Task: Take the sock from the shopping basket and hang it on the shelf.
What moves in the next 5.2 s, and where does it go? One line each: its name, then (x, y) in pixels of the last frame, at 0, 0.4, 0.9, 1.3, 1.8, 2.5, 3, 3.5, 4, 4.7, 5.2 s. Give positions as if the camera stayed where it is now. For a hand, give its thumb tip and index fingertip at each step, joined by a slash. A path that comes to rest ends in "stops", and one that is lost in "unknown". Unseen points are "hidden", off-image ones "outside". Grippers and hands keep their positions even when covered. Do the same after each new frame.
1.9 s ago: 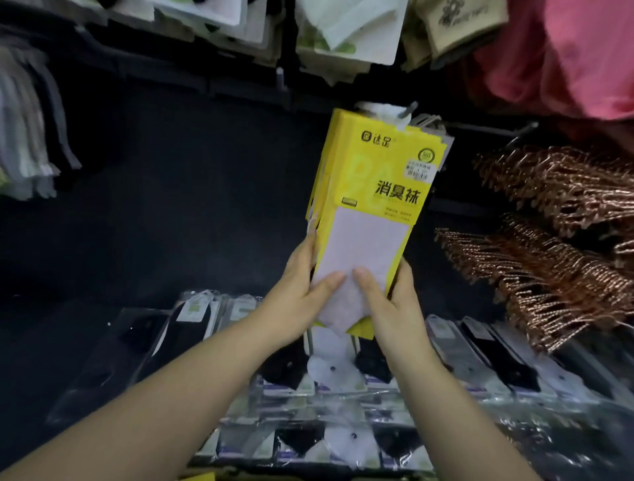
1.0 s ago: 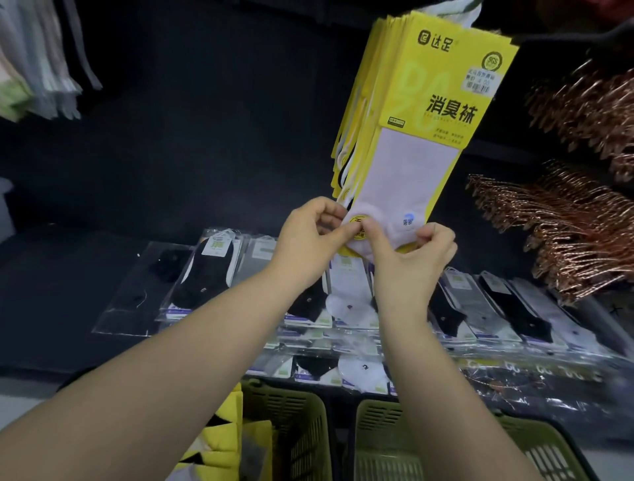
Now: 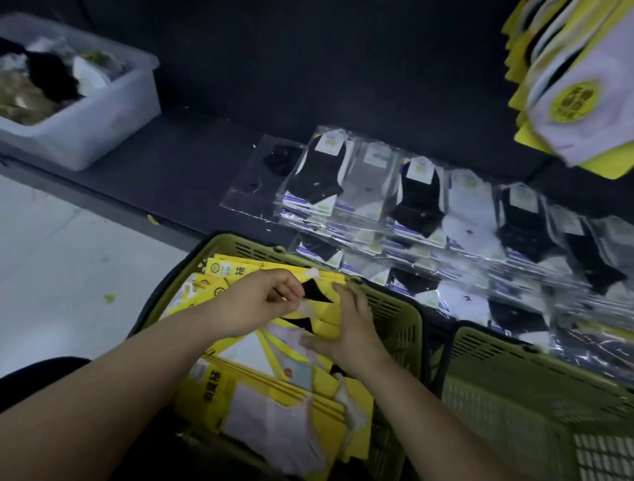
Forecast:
gray socks with red emblem on yellow card: hidden hidden hidden hidden hidden hidden hidden (221, 389) (284, 365) (293, 266) (273, 274)
pale pink socks on yellow card: (263, 417) (263, 417) (259, 379) (224, 377) (220, 398) (245, 277) (157, 220) (143, 209) (120, 199) (210, 210) hidden
left hand: (297, 305)/(304, 300) (227, 284)/(240, 271) (224, 284)/(233, 276) (218, 280)/(226, 281) (211, 289)/(225, 272) (228, 228)/(244, 221) (134, 181)/(133, 170) (128, 175)/(123, 161) (100, 169)/(93, 150) (179, 179)/(196, 163) (231, 182)/(262, 188)
right hand: (299, 332)/(330, 281) (223, 381)/(262, 283) (248, 363)/(264, 314) (210, 366)/(227, 305) (211, 395)/(241, 321) (240, 267)/(266, 241) (198, 436)/(220, 349) (215, 393)/(234, 315) (268, 351)/(272, 283) (282, 262)/(290, 239) (264, 253)/(274, 231)

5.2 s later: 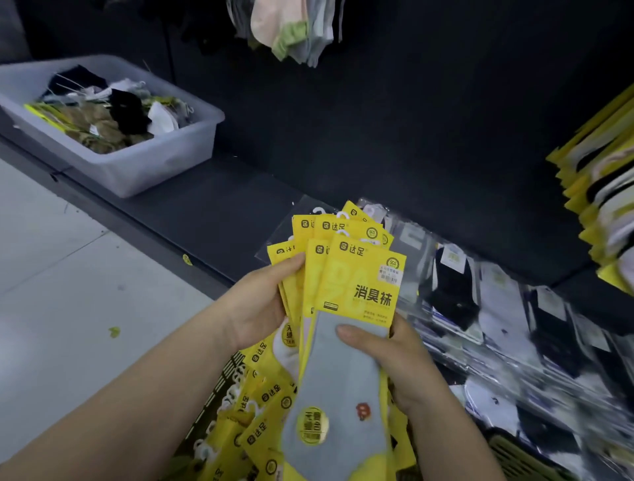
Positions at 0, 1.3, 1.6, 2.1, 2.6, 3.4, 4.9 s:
gray socks with red emblem on yellow card: (342, 362) (432, 336) (365, 336) (396, 291) (567, 213) outside hidden
lilac socks with blue emblem on yellow card: hidden hidden hidden (363, 216) (509, 113) (467, 176) outside
left hand: (310, 258)/(331, 264) (340, 324)/(357, 273) (360, 289)/(347, 274) (382, 260)/(369, 232) (533, 166)/(504, 138) (485, 108)/(477, 93) (482, 79)/(465, 73)
right hand: (335, 336)/(339, 311) (437, 302)/(416, 292) (376, 302)/(381, 280) (451, 162)/(438, 164) outside outside outside

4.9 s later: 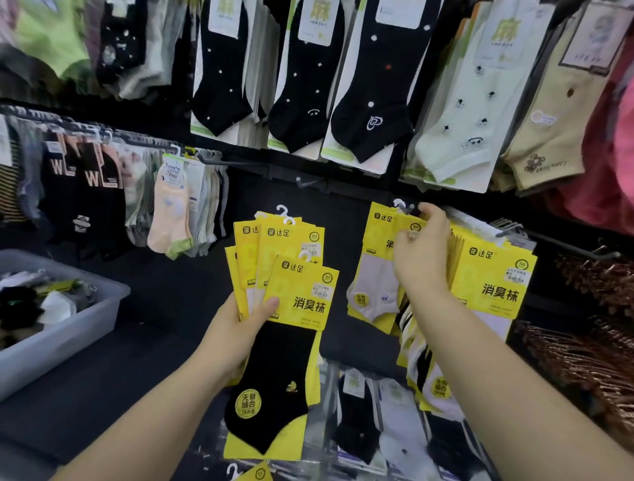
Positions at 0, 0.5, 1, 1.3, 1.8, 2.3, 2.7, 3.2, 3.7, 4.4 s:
lilac socks with blue emblem on yellow card: (379, 268) (388, 258) hidden hidden hidden hidden hidden hidden hidden hidden
black socks on yellow card: (282, 357) (335, 377) (376, 300) (365, 277) (394, 242) (394, 242) hidden hidden hidden hidden
cream socks with green emblem on yellow card: (287, 248) (313, 278) (283, 315) (282, 322) (338, 346) (387, 321) (378, 285) (378, 261) (378, 261) hidden
pale pink socks on yellow card: hidden hidden hidden hidden hidden (293, 319) (279, 318) (319, 324) (331, 343) (383, 297)
lilac socks with blue emblem on yellow card: hidden hidden hidden hidden hidden hidden hidden hidden (311, 281) (257, 353)
left hand: (277, 296)/(276, 285) (309, 304)/(314, 295) (265, 293)/(268, 286) (266, 295)/(268, 289) (319, 312)/(324, 305) (280, 298)/(289, 295) (270, 292)/(278, 290) (306, 294)/(313, 294) (315, 305)/(323, 298) (257, 296)/(266, 294)
right hand: (399, 228)/(418, 203) (351, 271)/(358, 269) (418, 211)/(413, 217) (412, 209)/(398, 201) (351, 248)/(366, 247) (407, 227)/(404, 232) (407, 201)/(401, 205) (355, 238)/(409, 210) (372, 261)/(372, 256) (422, 208)/(411, 211)

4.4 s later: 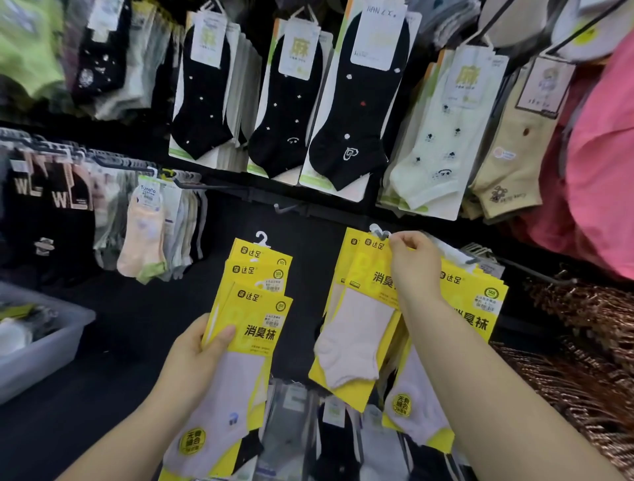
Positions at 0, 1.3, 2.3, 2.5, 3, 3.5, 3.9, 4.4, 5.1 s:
pale pink socks on yellow card: (362, 322) (369, 275) hidden hidden hidden hidden hidden hidden hidden
lilac socks with blue emblem on yellow card: (230, 387) (322, 398) (360, 307) (372, 269) (372, 269) hidden hidden hidden hidden
cream socks with green emblem on yellow card: (253, 276) (283, 347) (285, 363) (305, 371) (309, 374) (361, 315) (359, 304) hidden hidden
white butterfly socks on yellow card: hidden hidden (297, 256) (303, 260) (294, 288) (257, 342) (283, 346) (353, 334) (354, 312)
left hand: (232, 324)/(242, 322) (274, 329)/(287, 328) (270, 322)/(283, 324) (292, 331)/(299, 329) (302, 337)/(302, 332) (244, 329)/(259, 335) (267, 328)/(280, 335) (316, 351)/(319, 317) (341, 332)/(336, 302)
right hand: (397, 235)/(387, 238) (347, 297)/(344, 293) (392, 253)/(397, 226) (323, 275)/(352, 258) (350, 281)/(345, 287) (388, 228)/(379, 234) (393, 252)/(394, 233) (400, 253)/(395, 252) (362, 279)/(369, 254)

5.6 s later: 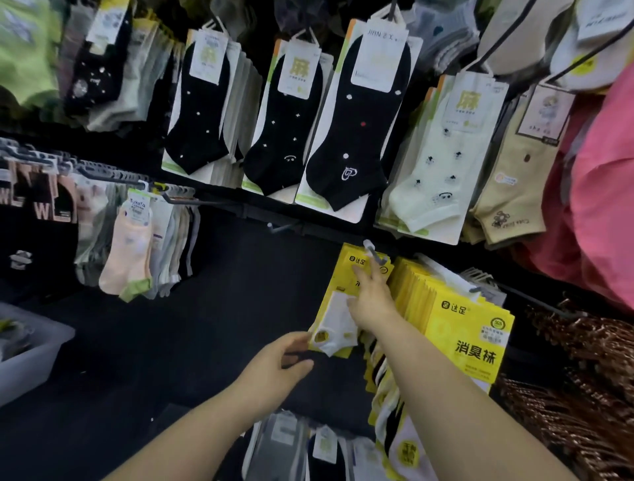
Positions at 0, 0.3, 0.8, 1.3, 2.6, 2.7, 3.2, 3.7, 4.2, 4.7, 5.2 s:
black socks on yellow card: hidden hidden outside outside outside outside outside outside outside outside (252, 472)
black socks on yellow card: hidden hidden hidden hidden hidden hidden outside outside outside outside (307, 470)
bunch of carded socks with pale pink pair: hidden hidden hidden hidden outside outside outside (108, 467) (111, 474) outside (257, 346)
left hand: (310, 358)/(318, 334) (315, 375)/(323, 353) outside outside outside outside outside outside outside outside (277, 419)/(275, 395)
right hand: (356, 296)/(354, 261) (327, 336)/(335, 304) outside outside outside outside outside outside outside outside (306, 359)/(315, 348)

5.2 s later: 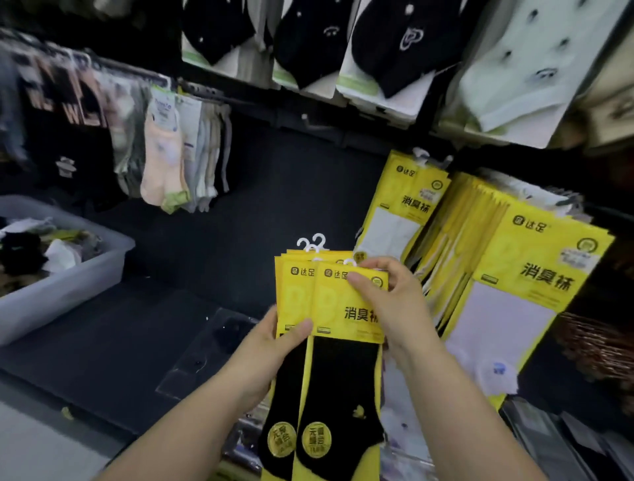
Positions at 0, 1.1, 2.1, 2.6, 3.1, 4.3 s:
black socks on yellow card: (289, 367) (304, 311) (340, 313) (400, 246) (397, 237) hidden
black socks on yellow card: (342, 372) (394, 234) (417, 195) (417, 195) hidden hidden
gray socks with red emblem on yellow card: hidden hidden (332, 237) (275, 282) (323, 298) (392, 240)
bunch of carded socks with pale pink pair: (292, 258) (315, 198) (317, 221) (258, 218) (296, 224) (309, 280)
left hand: (313, 326)/(311, 305) (315, 261)/(314, 248) (337, 255)/(341, 245) (275, 238)/(279, 232) (320, 246)/(323, 243) (308, 235)/(316, 236)
right hand: (344, 273)/(354, 263) (415, 195)/(430, 180) (399, 216)/(392, 219) (446, 150)/(436, 149) (389, 196)/(408, 189) (442, 160)/(434, 160)

